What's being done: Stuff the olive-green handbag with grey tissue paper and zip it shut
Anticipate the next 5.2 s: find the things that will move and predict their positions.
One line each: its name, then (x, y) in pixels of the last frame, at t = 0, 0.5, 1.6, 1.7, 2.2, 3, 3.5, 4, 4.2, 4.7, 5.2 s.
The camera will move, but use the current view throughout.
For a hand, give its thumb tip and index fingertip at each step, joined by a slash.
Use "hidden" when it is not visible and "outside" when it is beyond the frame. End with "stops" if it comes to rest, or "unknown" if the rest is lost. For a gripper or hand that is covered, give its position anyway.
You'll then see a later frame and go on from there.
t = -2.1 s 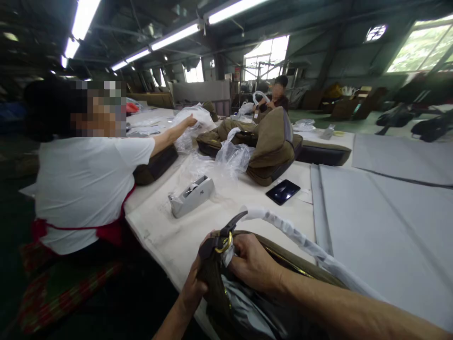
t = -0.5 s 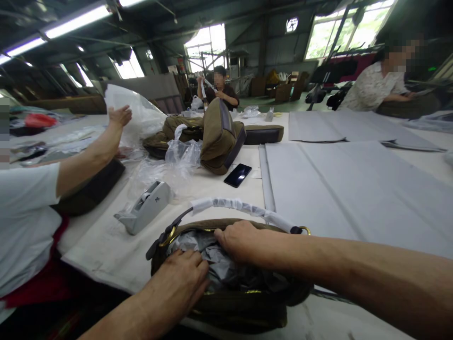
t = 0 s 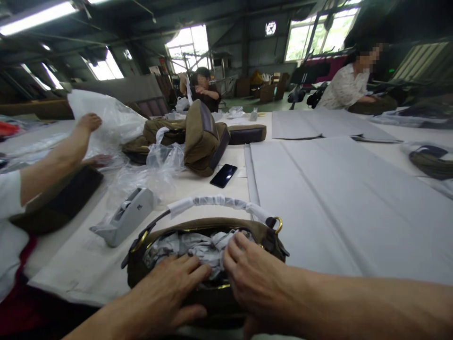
olive-green handbag with wrapped handle: (207, 274) (208, 270) (195, 274) (198, 277) (198, 287) (199, 287) (197, 299) (200, 289) (198, 292) (197, 287) (209, 277)
crumpled grey tissue paper: (198, 251) (212, 255) (208, 262) (211, 261) (194, 281) (179, 288) (179, 288) (179, 288) (179, 288) (156, 277) (155, 272)
left hand: (197, 310)/(213, 281) (206, 283)/(214, 255) (197, 273)/(198, 282) (202, 271)/(202, 278) (264, 282)/(265, 271) (247, 269)/(255, 257) (275, 261)/(275, 275) (242, 258)/(245, 262) (235, 257)/(236, 263) (222, 297)/(223, 266) (233, 267)/(230, 256)
right hand: (234, 315)/(236, 273) (241, 299)/(238, 278) (241, 293)/(245, 285) (243, 297)/(245, 287) (267, 247)/(279, 256) (274, 228)/(262, 235) (271, 238)/(269, 244) (266, 226)/(260, 231) (263, 220)/(259, 228) (239, 264)/(237, 259) (237, 257)/(234, 254)

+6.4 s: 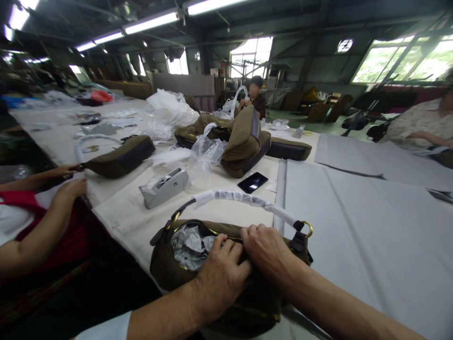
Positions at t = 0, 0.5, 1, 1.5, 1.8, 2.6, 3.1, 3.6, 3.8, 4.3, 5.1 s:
olive-green handbag with wrapped handle: (228, 274) (230, 276) (225, 270) (225, 263) (224, 265) (224, 265) (218, 264) (220, 261) (223, 261) (225, 260) (245, 256)
left hand: (251, 271)/(249, 266) (251, 266)/(253, 265) (246, 266)/(251, 263) (258, 284)/(261, 240) (262, 270)/(260, 255) (274, 274)/(271, 262) (269, 265)/(267, 268) (270, 258)/(271, 264) (261, 256)/(267, 260) (216, 246)/(220, 250) (160, 251)/(167, 203)
right hand: (256, 239)/(250, 240) (249, 264)/(252, 267) (272, 268)/(271, 266) (274, 255)/(272, 261) (273, 255)/(267, 258) (279, 253)/(270, 251) (283, 263)/(292, 266) (286, 258)/(295, 265) (289, 256)/(294, 261) (298, 255)/(305, 265) (203, 251)/(194, 230)

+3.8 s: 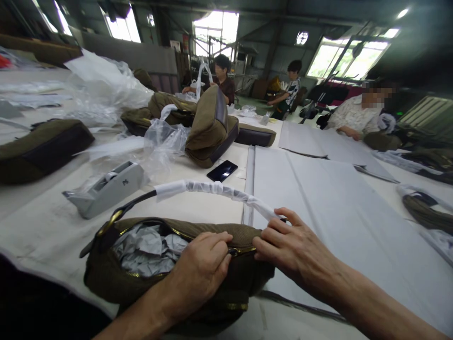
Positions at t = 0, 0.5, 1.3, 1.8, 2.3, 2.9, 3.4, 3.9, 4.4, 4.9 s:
olive-green handbag with wrapped handle: (180, 272) (182, 272) (206, 260) (201, 249) (205, 255) (210, 254) (211, 256) stops
left hand: (227, 254)/(233, 256) (171, 257)/(177, 259) (75, 289)/(95, 212) (94, 275)/(122, 216) (113, 282)/(126, 228) (109, 291)/(125, 226) (125, 269)/(132, 235) (128, 282)/(132, 221) (107, 292)/(122, 217) (135, 264)/(140, 229)
right hand: (254, 248)/(260, 252) (263, 245)/(270, 253) (151, 268)/(136, 243) (120, 256)/(97, 256) (112, 251)/(97, 264) (119, 267)/(112, 274) (121, 250)/(122, 203) (186, 246)/(183, 251) (149, 263)/(144, 260) (149, 250)/(128, 255)

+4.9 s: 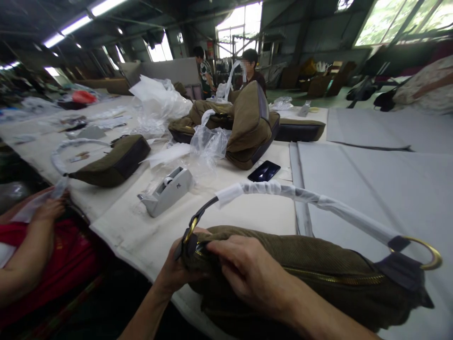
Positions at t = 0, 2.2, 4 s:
olive-green handbag with wrapped handle: (297, 283) (274, 252) (270, 220)
left hand: (207, 272)/(207, 236) (218, 260)/(223, 236) (127, 178)/(172, 176)
right hand: (227, 264)/(209, 268) (350, 282)/(326, 246) (409, 178)/(337, 179)

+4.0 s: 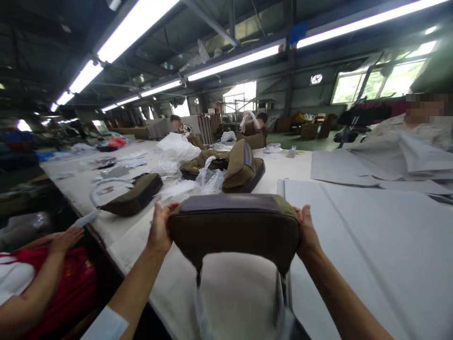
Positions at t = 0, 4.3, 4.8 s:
olive-green handbag with wrapped handle: (235, 231) (214, 160) (214, 160)
right hand: (305, 206)/(280, 207) outside (344, 327)/(345, 312)

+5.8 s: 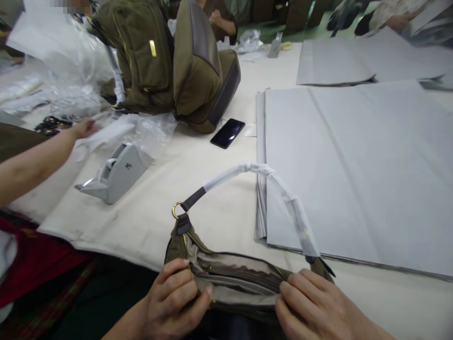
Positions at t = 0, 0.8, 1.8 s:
olive-green handbag with wrapped handle: (241, 288) (250, 282) (232, 272)
coiled black strap with white band: (271, 283) (234, 300) (220, 192)
left hand: (200, 286)/(211, 293) (191, 245)/(202, 222) (202, 272)/(188, 268)
right hand: (285, 307)/(274, 306) (238, 276)/(234, 276) (218, 192)/(219, 191)

